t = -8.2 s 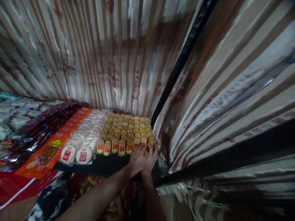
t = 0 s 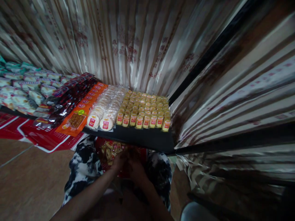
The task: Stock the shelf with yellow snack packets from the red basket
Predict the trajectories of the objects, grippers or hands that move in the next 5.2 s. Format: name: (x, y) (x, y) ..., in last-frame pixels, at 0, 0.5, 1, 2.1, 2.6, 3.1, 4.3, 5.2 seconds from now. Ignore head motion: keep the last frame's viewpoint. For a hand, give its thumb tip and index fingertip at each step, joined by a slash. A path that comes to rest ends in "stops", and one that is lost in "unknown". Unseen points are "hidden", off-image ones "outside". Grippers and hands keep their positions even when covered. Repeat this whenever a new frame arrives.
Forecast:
yellow snack packet with red label: hidden (128, 155) (135, 153) (144, 150) (148, 148) (155, 139) (160, 126) (160, 127)
left hand: (127, 159)/(128, 156) (128, 157)/(128, 154) (134, 158)/(133, 144) (145, 149)/(143, 139) (146, 150)/(147, 139) (159, 146)/(155, 141) (158, 130)/(160, 128) (145, 149)/(150, 148)
right hand: (131, 166)/(125, 164) (133, 162)/(134, 155) (139, 162)/(137, 155) (150, 162)/(148, 155) (156, 155)/(157, 150) (161, 143)/(165, 138) (166, 134)/(165, 128) (167, 135)/(167, 129)

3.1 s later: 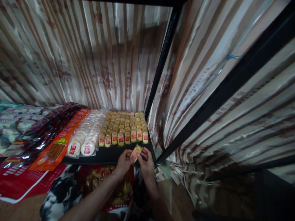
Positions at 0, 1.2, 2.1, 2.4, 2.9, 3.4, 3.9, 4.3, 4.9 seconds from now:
yellow snack packet with red label: (136, 153) (140, 139) stops
yellow snack packet with red label: hidden hidden hidden hidden hidden hidden (110, 177) (108, 177) (117, 172)
left hand: (137, 158)/(134, 154) (137, 143)/(139, 141) (126, 165)/(131, 163) (113, 187)/(118, 184) unknown
right hand: (139, 154)/(143, 149) (144, 145)/(143, 140) (144, 146)/(144, 141) (129, 158)/(129, 153) (112, 181)/(112, 185) (111, 178)/(113, 178) (112, 177)/(112, 174) (114, 180)/(110, 179) (122, 168)/(121, 172)

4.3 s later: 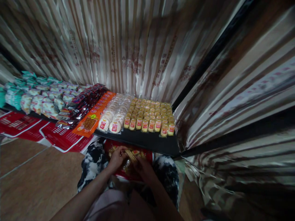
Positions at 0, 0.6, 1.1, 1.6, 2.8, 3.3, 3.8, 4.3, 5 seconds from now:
yellow snack packet with red label: (131, 155) (140, 153) (149, 147) (156, 136) (158, 131) stops
left hand: (125, 154)/(127, 150) (136, 152)/(135, 148) (149, 152)/(147, 150) (155, 140)/(156, 138) (157, 135)/(160, 134) (138, 154)/(142, 155) unknown
right hand: (137, 159)/(134, 157) (148, 151)/(146, 155) (153, 150)/(151, 147) (161, 138)/(163, 135) (164, 138)/(163, 132) (156, 145)/(154, 142) unknown

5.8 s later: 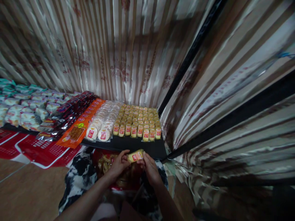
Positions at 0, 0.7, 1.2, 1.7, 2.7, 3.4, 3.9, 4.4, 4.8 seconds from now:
yellow snack packet with red label: (136, 157) (140, 141) (141, 134) stops
left hand: (132, 162)/(130, 153) (140, 146)/(138, 139) (140, 139)/(138, 136) (139, 138)/(138, 134) (133, 159)/(136, 159) (127, 157)/(126, 157) unknown
right hand: (143, 153)/(139, 155) (143, 142)/(144, 138) (146, 141)/(143, 137) (146, 142)/(143, 137) (142, 152)/(139, 148) unknown

